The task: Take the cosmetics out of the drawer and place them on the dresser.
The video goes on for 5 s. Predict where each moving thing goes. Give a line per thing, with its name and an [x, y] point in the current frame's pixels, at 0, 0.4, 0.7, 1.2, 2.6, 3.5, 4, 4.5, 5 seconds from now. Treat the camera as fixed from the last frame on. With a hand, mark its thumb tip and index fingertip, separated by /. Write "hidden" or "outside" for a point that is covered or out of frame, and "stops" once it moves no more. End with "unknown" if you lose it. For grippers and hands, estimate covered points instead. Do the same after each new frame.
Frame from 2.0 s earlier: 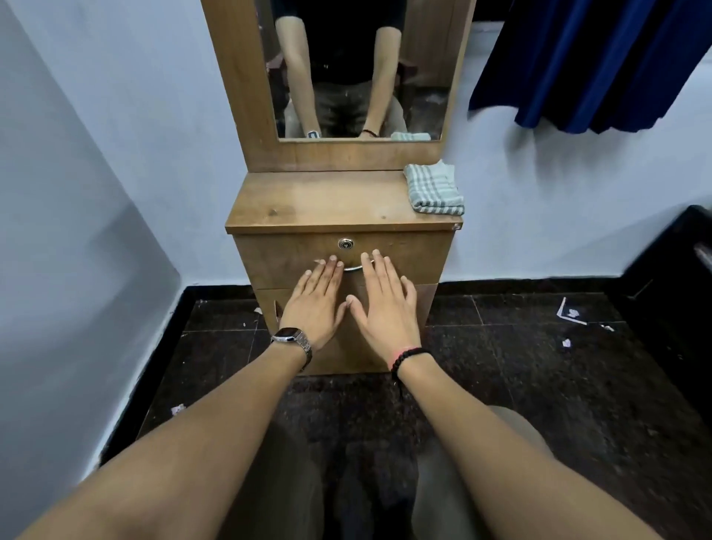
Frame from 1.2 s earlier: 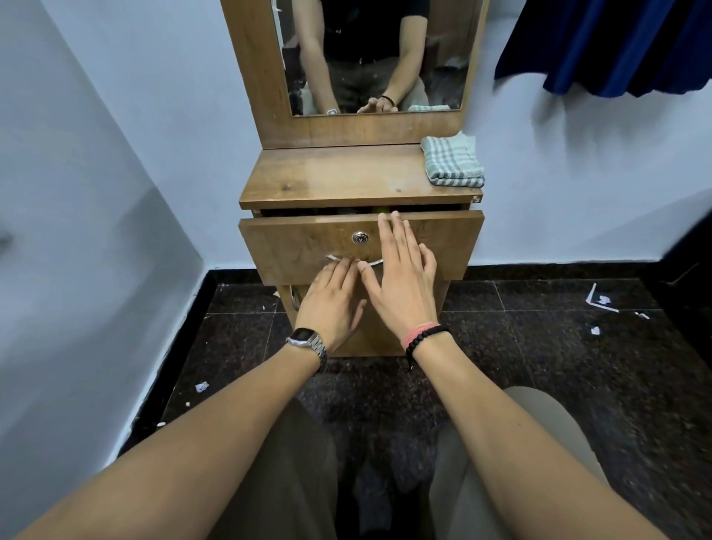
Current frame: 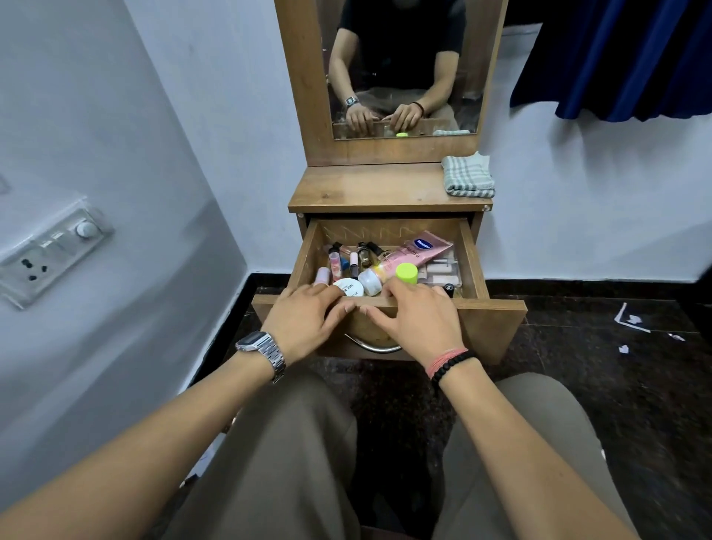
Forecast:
pink Vaseline lotion tube: [405, 258] [405, 258] [405, 258] [405, 258] [404, 219] [502, 230] [495, 229] [488, 229] [474, 234]
clear plastic cosmetic case: [441, 271] [441, 271] [441, 271] [441, 271] [441, 271] [441, 271] [435, 251] [430, 232] [378, 215]
left hand: [352, 303]/[342, 302] [350, 316]/[335, 314] [350, 315]/[329, 319] [352, 293]/[340, 309] [403, 265]/[381, 227] [396, 267]/[389, 264] unknown
right hand: [363, 303]/[388, 300] [355, 314]/[385, 308] [356, 316]/[383, 313] [375, 293]/[389, 317] [379, 267]/[414, 236] [474, 232]/[481, 228] [466, 232]/[471, 229] [455, 233]/[463, 233] [447, 242]/[449, 240]

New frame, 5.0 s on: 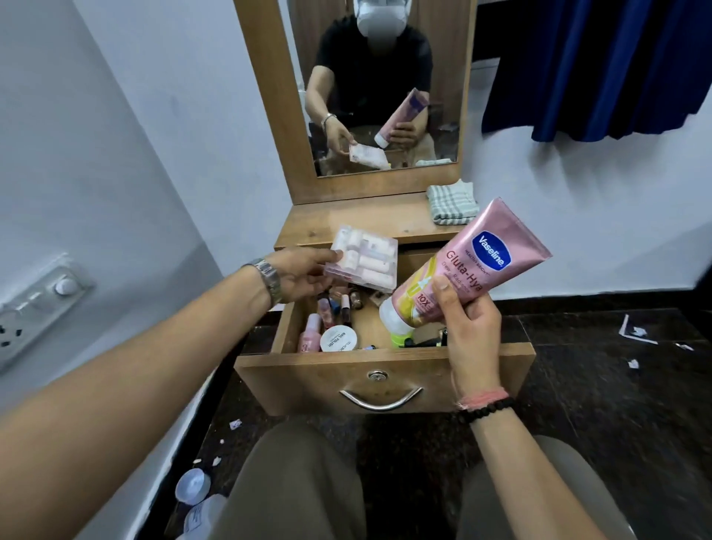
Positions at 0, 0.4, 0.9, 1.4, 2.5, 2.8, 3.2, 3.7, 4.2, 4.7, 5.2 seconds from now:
pink Vaseline lotion tube: [465, 269] [453, 270] [440, 270] [435, 270] [427, 272] [406, 277] [310, 183] [292, 158] stops
clear plastic cosmetic case: [364, 257] [311, 230] [308, 230] [312, 222] [315, 214] stops
small pink bottle with lilac cap: [310, 335] [310, 335] [310, 335] [310, 335] [310, 335] [310, 335] [310, 335] [310, 335] [310, 335] [310, 335] [285, 314]
left hand: [342, 258]/[341, 262] [294, 235]/[294, 240] [307, 241]/[292, 220] [309, 231]/[303, 218] [361, 247]/[371, 226] [394, 320]/[390, 268] [332, 212]/[306, 184] [308, 177]/[283, 159] [309, 207]/[300, 193] [317, 335]/[301, 350] [304, 326]/[296, 342]
right hand: [438, 280]/[441, 275] [428, 283]/[434, 272] [418, 287]/[419, 282] [413, 289]/[417, 281] [403, 291]/[414, 278] [376, 310]/[393, 288] [384, 295]/[408, 255] [372, 302]/[388, 263] [369, 309]/[380, 274] [358, 321]/[349, 308] [317, 318]/[308, 323]

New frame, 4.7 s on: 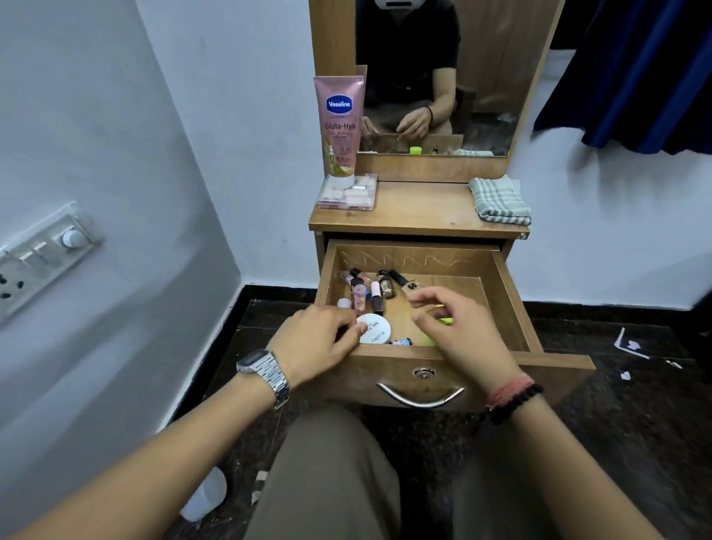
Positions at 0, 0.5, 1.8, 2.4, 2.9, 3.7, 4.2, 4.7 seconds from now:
small pink bottle with lilac cap: [344, 304] [335, 299] [353, 242] [350, 206] stops
neon green bottle: [441, 326] [441, 326] [441, 326] [441, 326] [441, 326] [441, 326] [437, 267] [401, 182]
left hand: [365, 324]/[346, 338] [352, 314]/[340, 329] [370, 358]/[347, 347] [369, 358]/[346, 344] [369, 357]/[348, 344] [373, 361]/[355, 343] [377, 359]/[362, 345] [379, 356]/[364, 346]
right hand: [413, 315]/[403, 300] [355, 305]/[347, 310] [351, 216]/[365, 198] [375, 202]/[380, 206] [369, 198]/[379, 209] [430, 296]/[428, 284] [436, 257]/[437, 241] [396, 168]/[405, 150]

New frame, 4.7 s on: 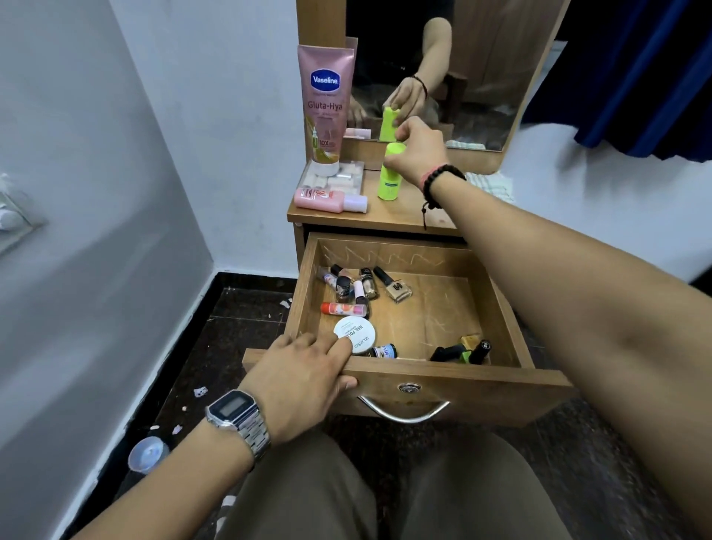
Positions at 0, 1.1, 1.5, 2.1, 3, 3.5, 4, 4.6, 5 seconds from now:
neon green bottle: [392, 173] [378, 157] [377, 153] [376, 153] [394, 155] stops
round white jar: [354, 334] [354, 334] [354, 334] [354, 334] [354, 334] [362, 334] [369, 338] [408, 260] [419, 188]
left hand: [363, 370]/[346, 357] [359, 377]/[341, 365] [360, 377]/[340, 366] [358, 378]/[338, 369] [377, 370]/[346, 366] [368, 334]/[349, 315] [365, 333]/[391, 317] [401, 281]/[413, 230] [416, 204]/[419, 161]
right hand: [388, 157]/[398, 138] [380, 175]/[395, 156] [379, 171]/[395, 154] [380, 177]/[397, 159] [428, 327]/[424, 308] [444, 308]/[445, 297] [443, 307]/[443, 298] [437, 308]/[437, 300] [435, 308]/[435, 299]

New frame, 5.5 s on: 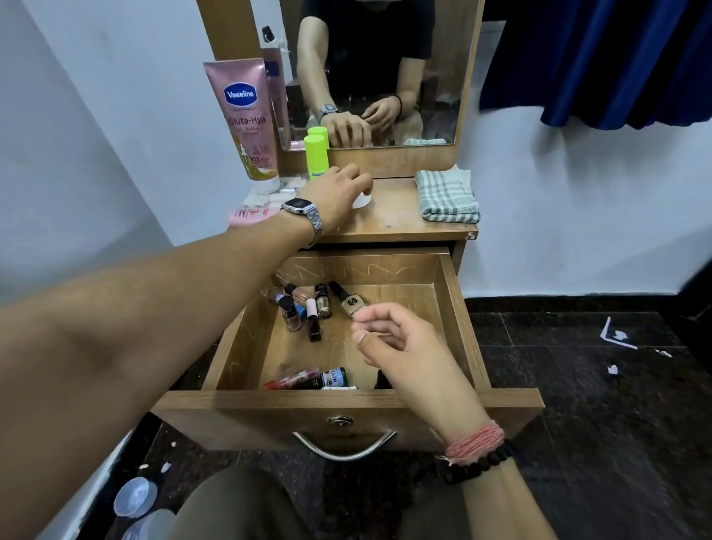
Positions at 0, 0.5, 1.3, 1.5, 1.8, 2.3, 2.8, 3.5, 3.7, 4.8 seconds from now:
round white jar: [358, 197] [353, 182] [347, 183] stops
square beige nail polish bottle: [350, 302] [350, 302] [350, 302] [350, 302] [365, 315] [361, 302] [327, 169] [318, 182] stops
left hand: [344, 193]/[363, 188] [339, 200]/[347, 191] [358, 251]/[368, 245] [354, 298]/[366, 285] [359, 320]/[371, 295] [353, 291]/[372, 284] [325, 157]/[339, 141] [313, 165]/[319, 152] [310, 161]/[319, 149] [335, 164]/[339, 161]
right hand: [353, 331]/[353, 318] [352, 333]/[351, 321] [389, 298]/[393, 284] [391, 301]/[395, 287] [389, 302]/[393, 286] [388, 304]/[390, 290] [387, 306]/[387, 290] [378, 307]/[381, 290] stops

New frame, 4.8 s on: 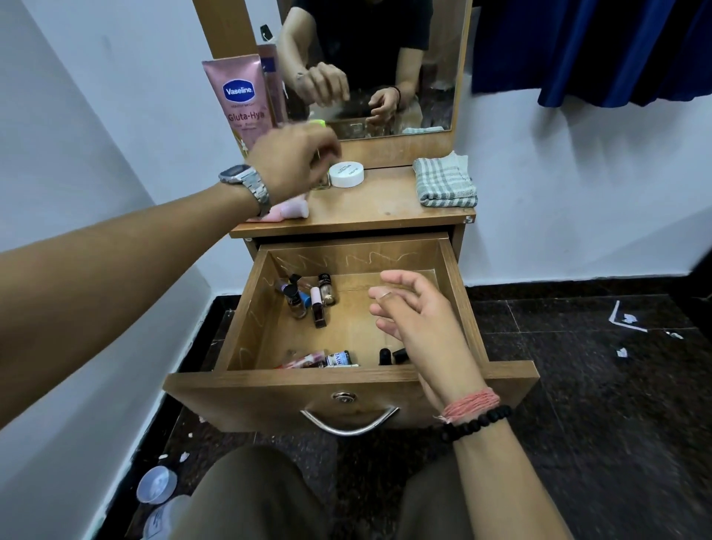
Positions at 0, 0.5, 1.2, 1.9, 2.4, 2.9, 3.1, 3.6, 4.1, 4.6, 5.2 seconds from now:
brown glitter nail polish bottle: [295, 303] [296, 306] [339, 295] [386, 148] [370, 155] stops
green nail polish bottle: hidden hidden hidden [420, 355] [420, 355] [420, 355] [423, 352] [357, 296] [334, 208] [317, 179] [316, 178]
left hand: [332, 153]/[336, 150] [303, 307]/[318, 288] [343, 289]/[342, 263] [321, 326]/[320, 329] [319, 325]/[317, 333] [322, 335]/[312, 349] [322, 334]/[307, 354] [377, 320]/[362, 277] [341, 200]/[330, 187] [314, 164]/[308, 149] [315, 163]/[302, 143]
right hand: [377, 288]/[379, 273] [377, 296]/[375, 276] [329, 323]/[338, 304] [370, 166]/[382, 146] [372, 165]/[392, 140] [432, 316]/[408, 317] [428, 362]/[413, 351] [355, 262]/[359, 267] [363, 295]/[367, 294] [369, 287]/[367, 288] [369, 286]/[366, 285]

